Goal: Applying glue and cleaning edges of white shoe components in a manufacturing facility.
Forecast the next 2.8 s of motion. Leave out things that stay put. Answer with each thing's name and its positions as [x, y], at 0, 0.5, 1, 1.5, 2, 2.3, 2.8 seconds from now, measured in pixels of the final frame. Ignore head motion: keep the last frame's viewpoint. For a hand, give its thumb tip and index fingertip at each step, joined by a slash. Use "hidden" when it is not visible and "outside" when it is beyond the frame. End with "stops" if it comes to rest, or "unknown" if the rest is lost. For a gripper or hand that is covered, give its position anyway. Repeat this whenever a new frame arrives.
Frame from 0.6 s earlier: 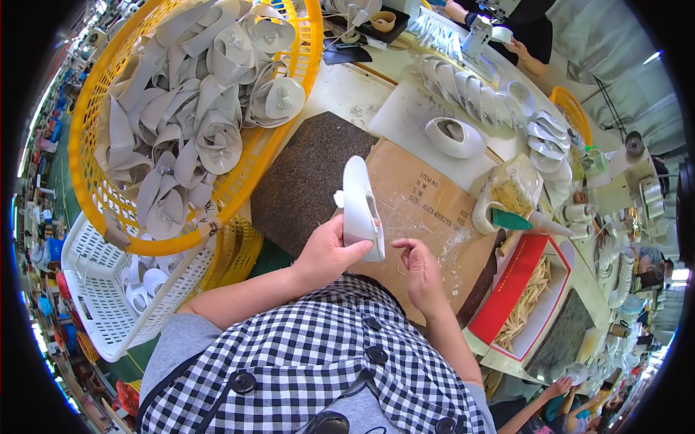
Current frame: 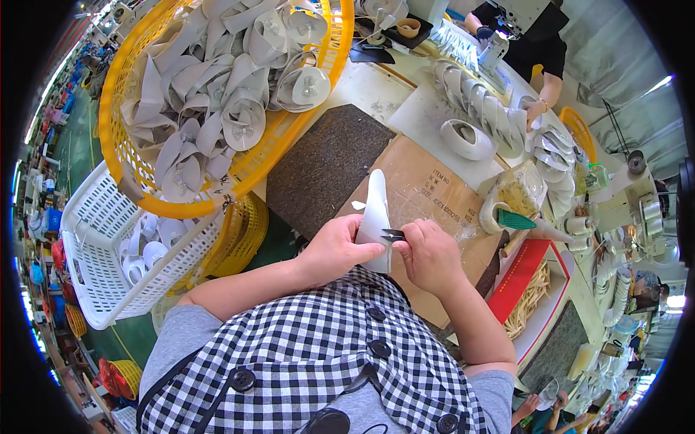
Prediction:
white shoe upper: [375, 220] [376, 227] [361, 230] [370, 227] [387, 229] [387, 245] [381, 187]
small black thread snips: [394, 234] [393, 240] [481, 183] [498, 165] stops
left hand: [381, 249]/[385, 236] [378, 252]/[385, 243] [358, 224]/[365, 228] [368, 232]/[374, 214] [376, 217]/[381, 211] [375, 237]/[387, 237] [384, 173]/[385, 176]
right hand: [396, 242]/[407, 235] [392, 247]/[404, 246] [469, 182]/[467, 180] [380, 223]/[388, 202] [398, 221]/[413, 200] [401, 237]/[412, 212] [509, 229]/[522, 234]

